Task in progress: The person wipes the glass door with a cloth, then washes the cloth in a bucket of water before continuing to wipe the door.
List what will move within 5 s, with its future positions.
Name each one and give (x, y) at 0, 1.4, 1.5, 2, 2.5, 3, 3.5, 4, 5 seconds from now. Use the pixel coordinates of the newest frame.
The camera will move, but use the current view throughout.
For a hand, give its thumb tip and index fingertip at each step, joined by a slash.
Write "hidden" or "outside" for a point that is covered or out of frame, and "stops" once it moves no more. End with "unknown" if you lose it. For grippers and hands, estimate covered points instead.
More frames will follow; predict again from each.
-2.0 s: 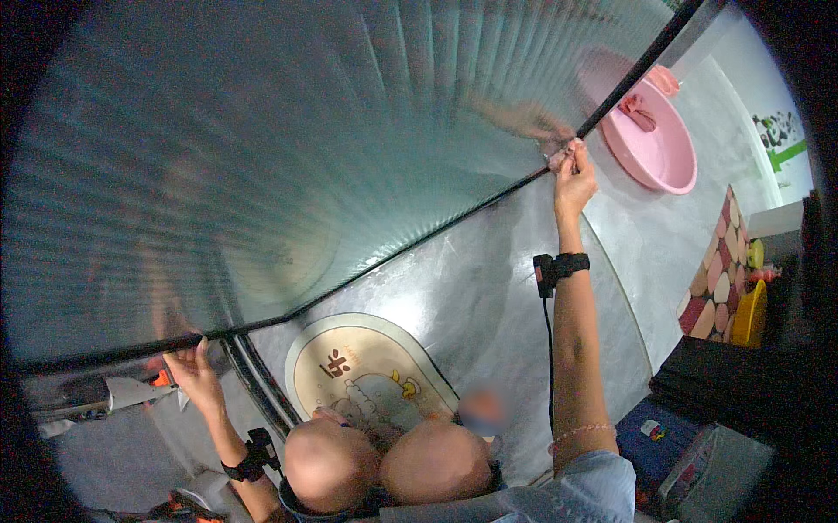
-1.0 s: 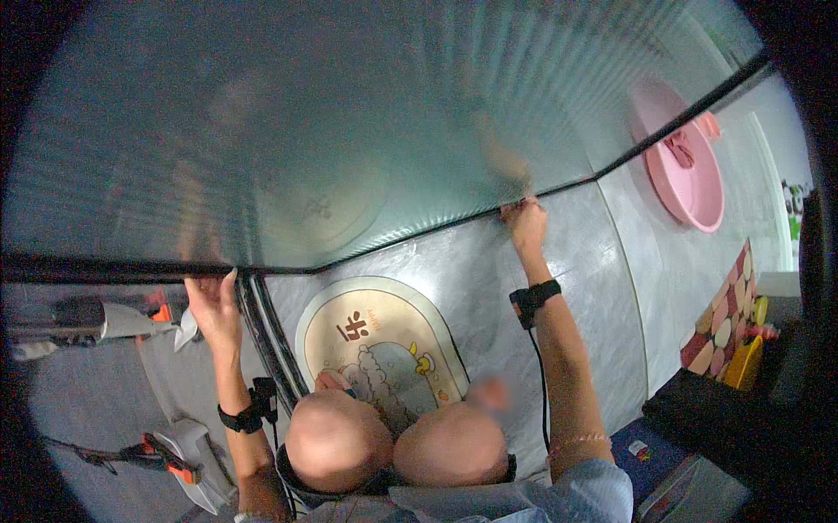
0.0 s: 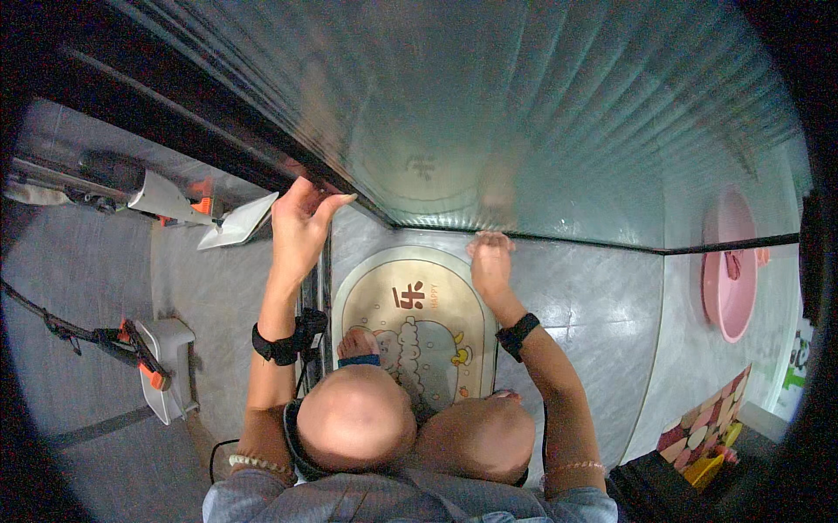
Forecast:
pink and white cleaning cloth: (487, 242) (525, 244) (501, 244) (444, 234) (387, 234) (347, 206) (339, 238) hidden (406, 231)
black-framed ribbed glass door: (491, 78) (495, 74) (498, 76) (503, 72) (502, 60) (533, 36) (513, 31) stops
left hand: (341, 197)/(334, 185) (342, 198)/(336, 191) (343, 197)/(336, 191) (339, 201)/(333, 196) (332, 204)/(332, 187) (334, 212)/(339, 179) (322, 257)/(315, 196) unknown
right hand: (479, 249)/(484, 238) (517, 246)/(519, 240) (493, 246)/(494, 240) (435, 242)/(432, 234) (385, 228)/(388, 231) (358, 198)/(361, 178) (357, 241)/(328, 209) (492, 215)/(475, 196) (510, 285)/(501, 280)

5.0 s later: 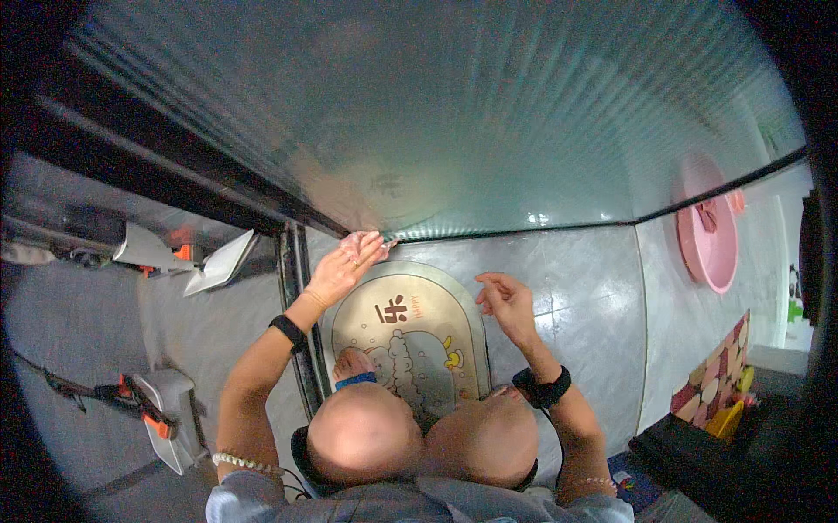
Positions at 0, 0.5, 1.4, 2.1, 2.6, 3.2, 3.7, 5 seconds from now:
pink and white cleaning cloth: (380, 247) (419, 264) (613, 231) (611, 233) (563, 230) (476, 232) (622, 267) hidden
left hand: (360, 267)/(382, 247) (403, 267)/(417, 244) (422, 278)/(432, 252) (413, 282)/(423, 263) (400, 283)/(404, 266) (367, 291)/(371, 275) (345, 254)/(353, 240) unknown
right hand: (487, 281)/(477, 278) (468, 288)/(464, 273) (631, 230)/(621, 227) (628, 230)/(613, 230) (572, 222)/(566, 226) (500, 229)/(489, 225) (647, 268)/(629, 278) unknown

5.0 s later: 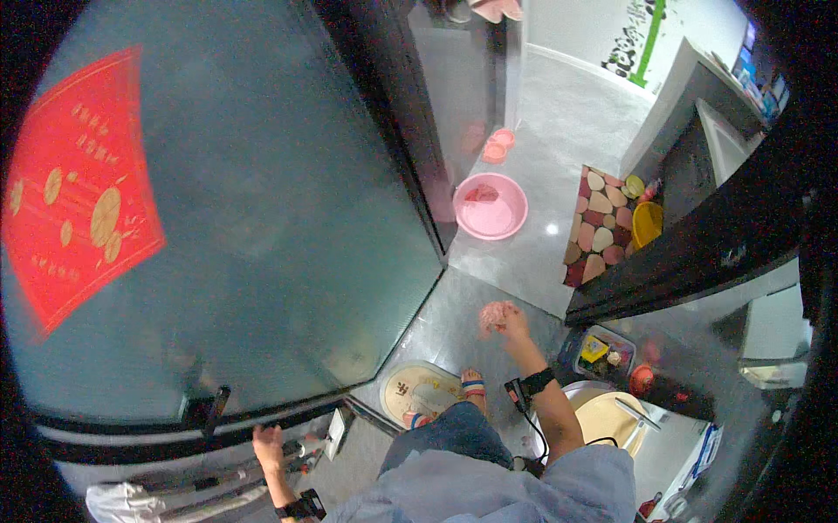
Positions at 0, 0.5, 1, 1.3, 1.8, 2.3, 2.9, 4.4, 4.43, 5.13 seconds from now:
pink and white cleaning cloth: (494, 316) (506, 346) (535, 380) (554, 386) (582, 388) (560, 366) (555, 371) (590, 410) (589, 411) (586, 433)
black-framed ribbed glass door: (229, 216) (233, 252) (245, 247) (247, 252) (242, 277) (207, 267) (194, 261) (367, 259) (375, 247) (494, 95)
left hand: (277, 429)/(262, 422) (222, 423)/(186, 418) (192, 412)/(177, 401) (189, 417)/(184, 407) (217, 454)/(214, 454) (277, 491)/(257, 502) outside/(288, 516) (485, 481)/(479, 458) (491, 477)/(484, 455) (568, 391)/(590, 378)
right hand: (500, 298)/(492, 303) (521, 329)/(512, 335) (560, 368)/(549, 369) (578, 376)/(569, 372) (607, 375)/(589, 375) (577, 352)/(568, 354) (570, 351)/(556, 363) (609, 405)/(600, 405) (609, 406)/(600, 405) (603, 435)/(593, 431)

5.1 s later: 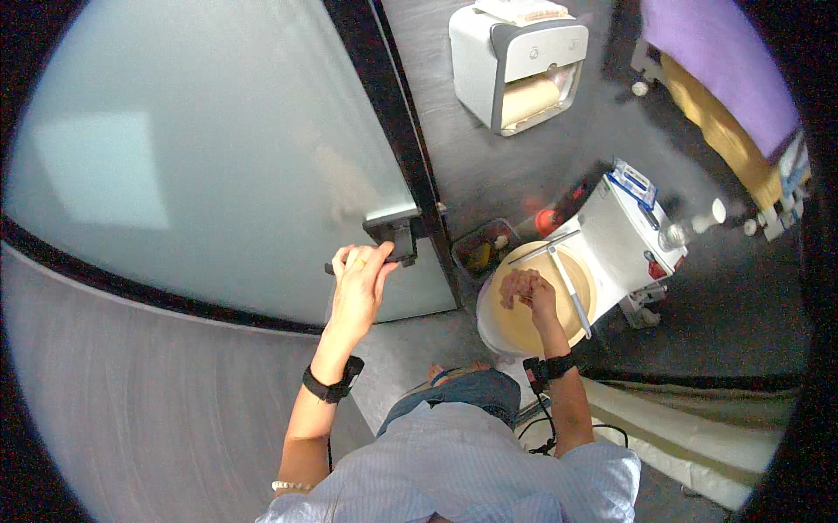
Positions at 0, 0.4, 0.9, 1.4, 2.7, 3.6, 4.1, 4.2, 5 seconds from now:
pink and white cleaning cloth: (519, 286) (523, 309) (513, 297) (514, 296) (478, 306) (529, 322) (534, 316) (537, 309) (536, 320)
black-framed ribbed glass door: (216, 177) (237, 164) (232, 147) (228, 150) (436, 197) stops
left hand: (394, 270)/(390, 247) (391, 212)/(389, 197) (378, 177)/(374, 166) (373, 167)/(369, 154) (475, 306)/(477, 299) (525, 311)/(527, 299) (533, 316)/(527, 318) (545, 313)/(540, 317) (536, 293)/(531, 300)
right hand: (533, 273)/(523, 279) (539, 292)/(530, 297) (530, 281)/(521, 288) (531, 282)/(522, 288) (501, 292)/(493, 292) (523, 333)/(533, 324) (543, 307)/(533, 308) stops

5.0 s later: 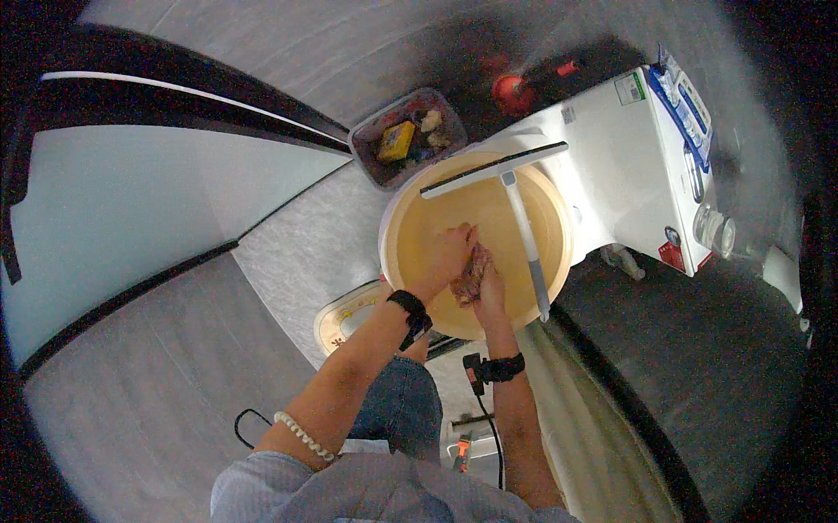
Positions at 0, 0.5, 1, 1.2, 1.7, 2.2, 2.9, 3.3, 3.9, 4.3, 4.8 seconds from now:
pink and white cleaning cloth: (471, 272) (467, 241) (479, 258) (480, 259) (469, 243) (475, 250) (470, 257) (469, 249) (474, 253) (470, 242) (483, 252)
left hand: (475, 230)/(467, 236) (451, 230)/(453, 228) (500, 281)/(493, 269) (503, 272)/(495, 256) (457, 234)/(456, 219) (492, 271)/(486, 271) (457, 238)/(455, 246) (464, 255)/(466, 238) (438, 230)/(437, 223) (455, 234)/(454, 220) (504, 279)/(496, 270)
right hand: (487, 254)/(471, 253) (475, 243)/(474, 245) (500, 254)/(481, 255) (500, 256)/(482, 257) (481, 251)/(483, 254) (498, 241)/(477, 240) (481, 260)/(482, 250) (483, 256)/(479, 248) (503, 266)/(497, 264) (481, 255)/(486, 245) (501, 243)/(485, 241)

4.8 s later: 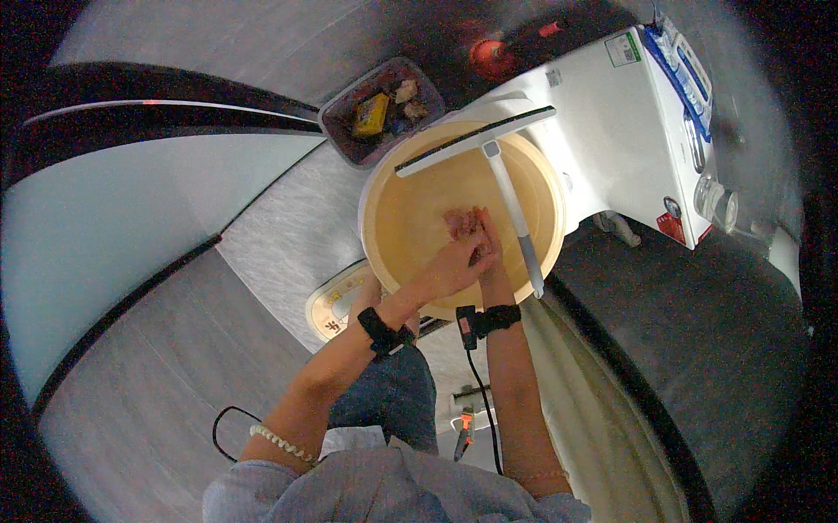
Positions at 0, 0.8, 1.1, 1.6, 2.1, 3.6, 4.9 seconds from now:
pink and white cleaning cloth: (465, 228) (451, 217) (448, 217) (468, 227) (459, 233) (458, 206) (456, 211)
left hand: (489, 255)/(481, 246) (437, 206)/(432, 199) (435, 213)/(429, 203) (490, 258)/(479, 251) (449, 208)/(441, 199) (435, 202)/(433, 186) (445, 205)/(440, 194)
right hand: (484, 216)/(467, 215) (477, 224)/(476, 225) (468, 219)/(471, 220) (480, 209)/(465, 214) (480, 216)/(469, 222) (480, 212)/(473, 215) (475, 228)/(479, 232)

